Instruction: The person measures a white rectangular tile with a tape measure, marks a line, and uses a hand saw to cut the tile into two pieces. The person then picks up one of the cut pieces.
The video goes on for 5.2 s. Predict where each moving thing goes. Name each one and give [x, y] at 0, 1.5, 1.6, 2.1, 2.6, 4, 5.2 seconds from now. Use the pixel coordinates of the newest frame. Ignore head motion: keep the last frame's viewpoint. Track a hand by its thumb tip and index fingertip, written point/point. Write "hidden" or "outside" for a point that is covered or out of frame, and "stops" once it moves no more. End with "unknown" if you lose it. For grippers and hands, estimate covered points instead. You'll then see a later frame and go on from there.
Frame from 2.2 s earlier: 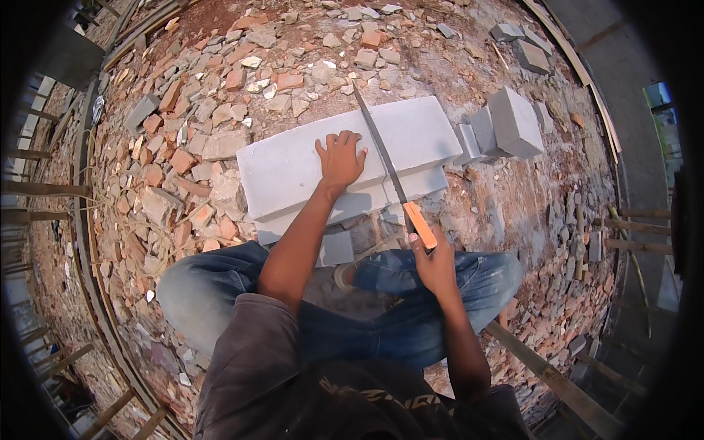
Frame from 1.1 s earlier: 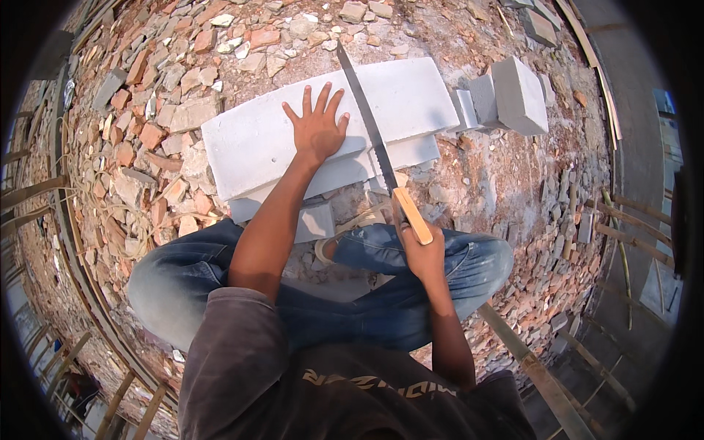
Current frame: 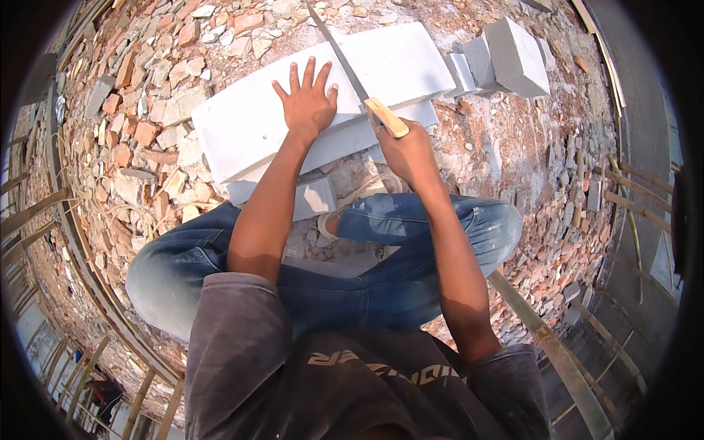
hand saw with orange handle: [354, 81] [351, 75] [346, 66] [339, 61] [339, 66] [374, 145] [364, 101]
large white rectangular block: [269, 121] [269, 121] [269, 121] [269, 121] [269, 121] [269, 114] [295, 107]
right hand: [386, 135]/[389, 140] [380, 112]/[381, 121] [380, 109]/[382, 116] [363, 104]/[372, 103] [355, 116]/[363, 126] [401, 220]/[402, 220] [376, 166]/[381, 174]

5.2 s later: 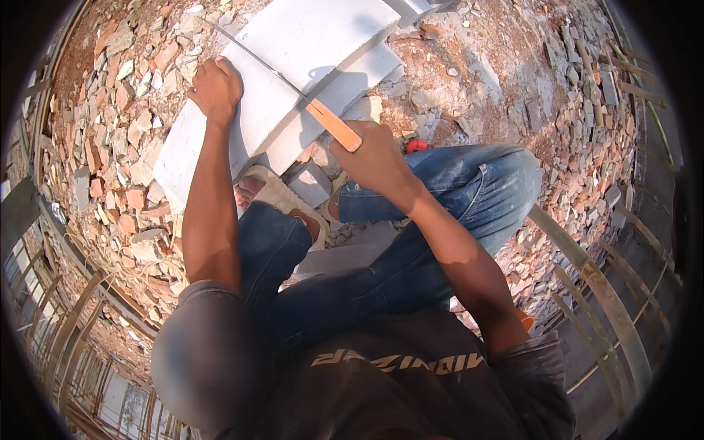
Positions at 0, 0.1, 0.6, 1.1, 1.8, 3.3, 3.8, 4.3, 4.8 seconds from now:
hand saw with orange handle: [292, 86] [318, 122] [325, 128] [337, 132] [277, 77] [274, 77] [282, 87] [306, 105] [320, 115]
large white rectangular block: [236, 121] [232, 124] [233, 130] [237, 123] [231, 129] [223, 130] [227, 125] [233, 121] [235, 123]
left hand: [219, 59]/[213, 66] [218, 62]/[213, 67] [215, 66]/[210, 70] [211, 65]/[206, 68] [211, 63]/[207, 68] [203, 69]/[199, 73] [208, 70]/[204, 74] [212, 68]/[208, 72] [213, 65]/[207, 67]
right hand: [336, 151]/[348, 156] [377, 195]/[381, 193] [381, 201]/[386, 199] [386, 215]/[391, 208] [321, 147]/[333, 145] [300, 139]/[314, 139] [321, 153]/[330, 148] [357, 170]/[367, 173] [371, 181]/[380, 182]

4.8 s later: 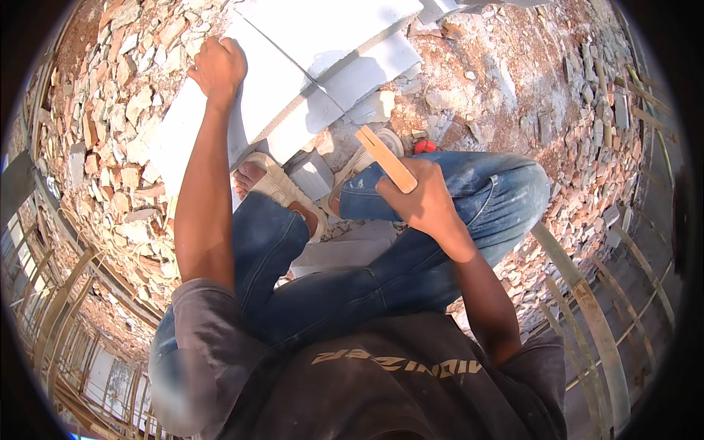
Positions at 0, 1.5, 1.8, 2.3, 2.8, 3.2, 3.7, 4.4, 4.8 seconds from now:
hand saw with orange handle: [336, 104] [349, 119] [324, 91] [333, 97] [371, 124] [414, 161] [315, 80] [350, 115] [370, 125]
large white rectangular block: [242, 101] [243, 101] [242, 93] [244, 91] [275, 77] [270, 80] [257, 84] [245, 102] [221, 125]
left hand: [224, 38]/[218, 41] [226, 39]/[222, 41] [226, 31]/[222, 35] [231, 27]/[227, 31] [237, 17]/[236, 24] [236, 16]/[234, 21] [232, 27]/[227, 33] [233, 33]/[229, 41] [240, 43]/[235, 46]
right hand: [382, 181]/[390, 183] [393, 195]/[406, 199] [368, 162]/[383, 167] [385, 167]/[399, 172] [443, 217]/[452, 192] [480, 313]/[504, 275] [357, 134]/[366, 126] [404, 201]/[411, 201] [418, 209]/[425, 208]

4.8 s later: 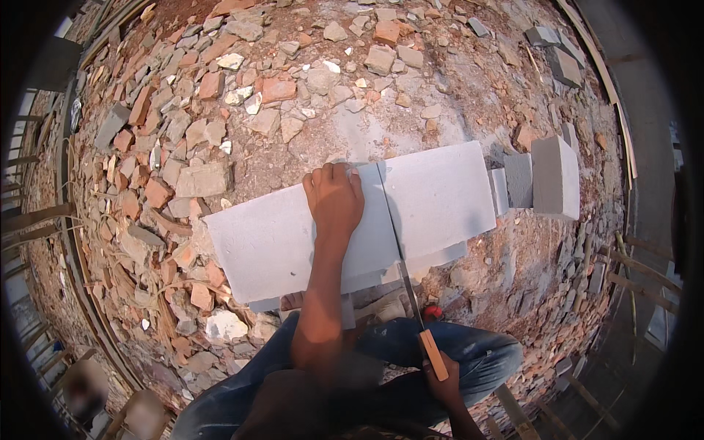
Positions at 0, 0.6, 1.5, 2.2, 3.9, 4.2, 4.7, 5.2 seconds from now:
hand saw with orange handle: [409, 288] [427, 310] [389, 227] [396, 258] [404, 279] [404, 274] [399, 243] [399, 242]
large white rectangular block: [299, 236] [300, 226] [295, 221] [314, 214] [301, 218] [300, 211] [299, 211] [295, 203]
left hand: [353, 174]/[345, 170] [370, 210]/[357, 187] [348, 159]/[336, 158] [345, 146]/[327, 143] [331, 145]/[316, 142] [330, 140]/[316, 140] stops
right hand: [424, 362]/[428, 362] [432, 372]/[436, 376] [400, 300]/[404, 303] [407, 312]/[409, 313] [407, 319]/[408, 317] [401, 321]/[401, 318] [398, 307]/[397, 303] [393, 300]/[393, 298]

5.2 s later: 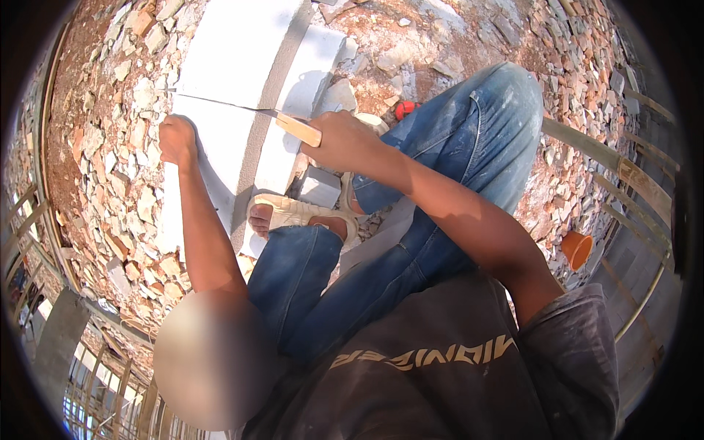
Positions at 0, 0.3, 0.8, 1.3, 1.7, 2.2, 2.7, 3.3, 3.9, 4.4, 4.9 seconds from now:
hand saw with orange handle: [255, 110] [269, 114] [270, 112] [270, 114] [269, 105] [265, 113] [300, 123] [289, 134] [264, 47] [215, 53] [215, 53]
large white rectangular block: [209, 170] [214, 173] [212, 170] [214, 177] [213, 169] [213, 174] [214, 175] [210, 192] [214, 182] [216, 189] [216, 187]
left hand: [166, 122]/[171, 128] [169, 121]/[172, 128] [170, 120]/[173, 128] [169, 117]/[175, 124] [168, 119]/[173, 126] [169, 118]/[175, 127] [186, 106]/[189, 112] [161, 160]/[158, 154] [166, 147]/[179, 148] [164, 161]/[182, 161] [165, 163]/[183, 162]
right hand: [311, 150]/[319, 146] [316, 146]/[322, 145] [313, 154]/[320, 148] [312, 153]/[319, 146] [309, 152]/[318, 147] [308, 148]/[314, 141] [364, 170]/[371, 166] [381, 188]/[384, 180] [357, 108]/[348, 89] [254, 99]/[221, 80] [246, 94]/[220, 74]

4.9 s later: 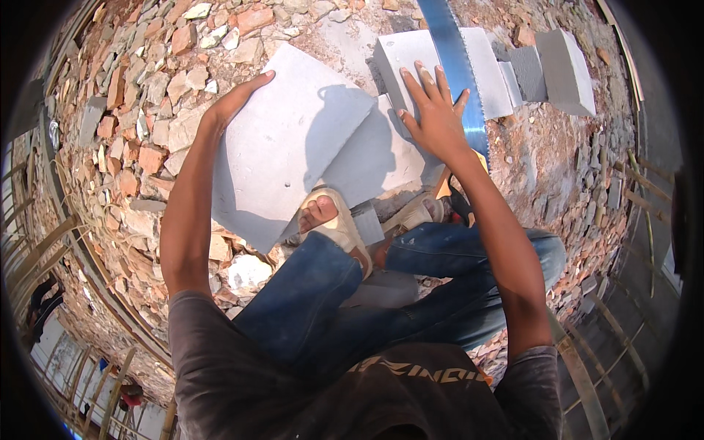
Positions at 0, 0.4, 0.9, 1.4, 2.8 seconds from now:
hand saw with orange handle: [461, 82] [470, 99] stops
left hand: [274, 73]/[272, 87] [281, 99]/[272, 88] [273, 123]/[256, 102] [273, 159]/[255, 118] unknown
right hand: [406, 109]/[408, 73] [463, 200]/[470, 172] [388, 216]/[390, 184] [536, 276]/[550, 250] unknown

